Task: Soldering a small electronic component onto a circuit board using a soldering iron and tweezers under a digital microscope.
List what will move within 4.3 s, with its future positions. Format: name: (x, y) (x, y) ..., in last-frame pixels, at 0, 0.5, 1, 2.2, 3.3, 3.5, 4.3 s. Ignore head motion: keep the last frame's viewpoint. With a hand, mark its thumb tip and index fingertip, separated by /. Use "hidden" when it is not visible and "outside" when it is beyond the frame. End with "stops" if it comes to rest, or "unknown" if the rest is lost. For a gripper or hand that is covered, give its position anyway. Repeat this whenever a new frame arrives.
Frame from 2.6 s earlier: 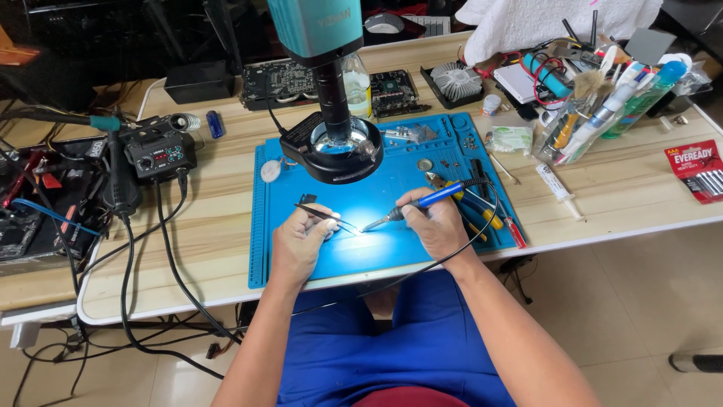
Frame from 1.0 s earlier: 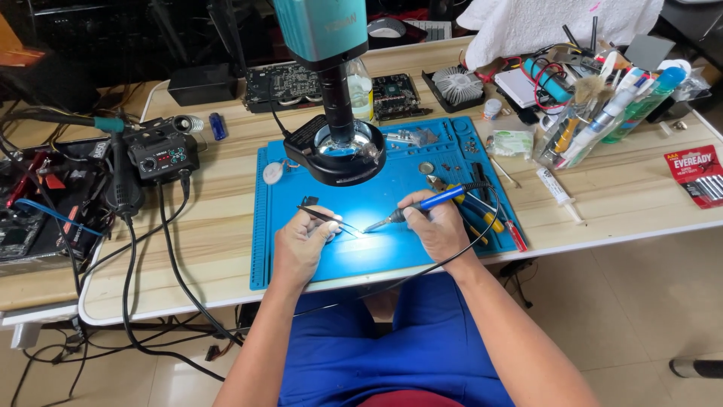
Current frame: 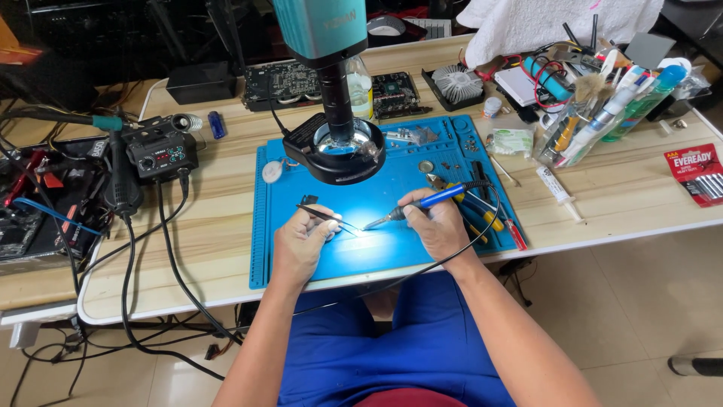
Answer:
blue-handled soldering iron: (420, 203) (420, 204) (421, 204) (434, 199) (433, 199) (434, 199) (441, 199)
right hand: (408, 210)/(400, 204) (408, 210)/(401, 205) (409, 211)/(400, 206) (420, 202)/(411, 199) (420, 201)/(413, 203) (422, 199)/(415, 200) (431, 196)/(423, 195)

